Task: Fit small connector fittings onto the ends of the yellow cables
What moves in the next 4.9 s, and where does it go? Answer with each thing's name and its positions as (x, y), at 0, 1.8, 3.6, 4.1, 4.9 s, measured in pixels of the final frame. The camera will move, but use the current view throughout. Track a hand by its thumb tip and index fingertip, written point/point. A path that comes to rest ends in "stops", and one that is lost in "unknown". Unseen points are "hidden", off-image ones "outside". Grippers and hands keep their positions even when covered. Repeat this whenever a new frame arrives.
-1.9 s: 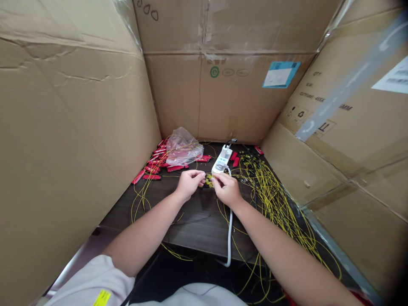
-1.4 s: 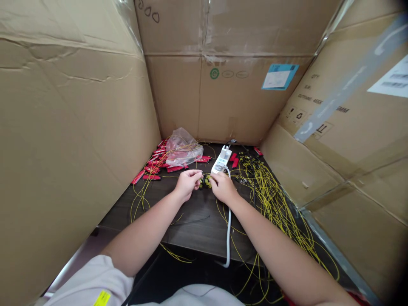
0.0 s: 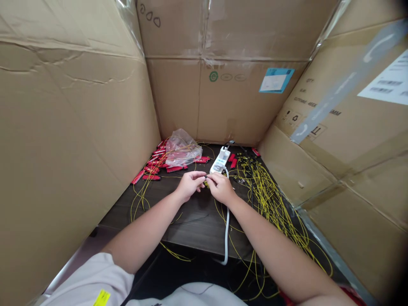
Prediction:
yellow cable: (172, 178) (173, 184) (249, 112) (287, 137) (177, 127)
left hand: (208, 178)/(207, 174) (224, 158)/(228, 156) (200, 183)/(200, 185) (205, 144)/(210, 141) (134, 151)/(139, 145)
right hand: (208, 178)/(205, 180) (228, 143)/(231, 141) (290, 50)/(285, 69) outside (231, 111)/(229, 112)

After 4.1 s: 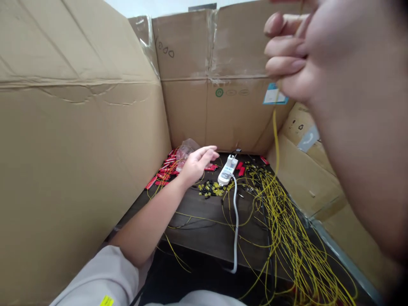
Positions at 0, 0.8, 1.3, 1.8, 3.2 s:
yellow cable: (277, 146) (187, 138) (171, 167) (175, 164) hidden
left hand: (212, 152)/(217, 150) (151, 159)/(156, 153) (158, 179)/(157, 179) (172, 179)/(169, 176) (201, 185)/(196, 194)
right hand: outside/(274, 1) (237, 122)/(234, 123) (216, 145)/(213, 145) (261, 149)/(259, 152) (256, 159)/(254, 157)

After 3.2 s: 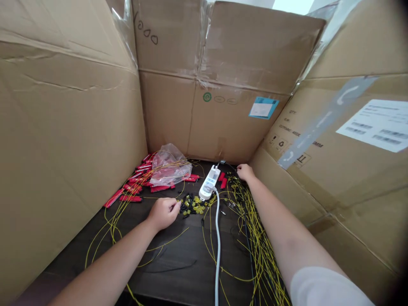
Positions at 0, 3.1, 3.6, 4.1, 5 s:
yellow cable: hidden hidden hidden (161, 121) (178, 259)
left hand: (180, 202)/(172, 214) (174, 190)/(173, 200) unknown

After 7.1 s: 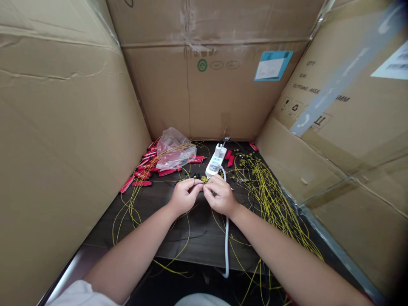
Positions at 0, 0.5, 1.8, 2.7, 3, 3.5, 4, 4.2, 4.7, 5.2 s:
yellow cable: (189, 229) (186, 227) (205, 170) (196, 175) (199, 176) (194, 184) (217, 194) (219, 186) (202, 120) (156, 144)
left hand: (202, 185)/(205, 185) (197, 178)/(197, 178) (195, 181)/(194, 193) (181, 183)/(183, 189) (180, 188)/(181, 193) (180, 184)/(182, 189) (198, 181)/(198, 185) (200, 183)/(199, 182) (203, 151)/(219, 132) (97, 208)/(127, 208)
right hand: (205, 188)/(204, 193) (223, 172)/(223, 176) unknown

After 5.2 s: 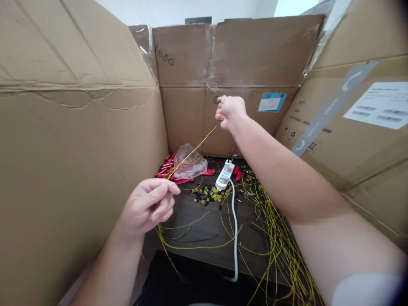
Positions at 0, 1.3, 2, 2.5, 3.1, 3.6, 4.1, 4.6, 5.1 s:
yellow cable: (190, 155) (191, 149) (175, 167) (174, 144) (163, 129) (166, 170) hidden hidden hidden
right hand: (220, 98)/(221, 100) (179, 122)/(180, 122) (184, 161)/(185, 161) (177, 88)/(177, 95) (233, 112)/(231, 114) (207, 144)/(212, 143) (253, 151)/(251, 153) (255, 169)/(252, 168) (247, 172)/(241, 169)

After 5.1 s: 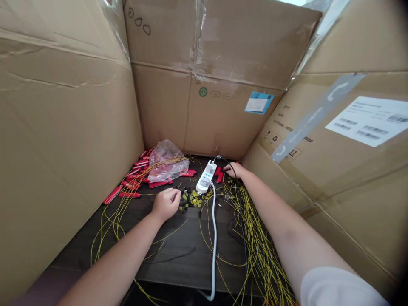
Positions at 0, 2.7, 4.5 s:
left hand: (180, 193)/(181, 198) (230, 179)/(220, 166) unknown

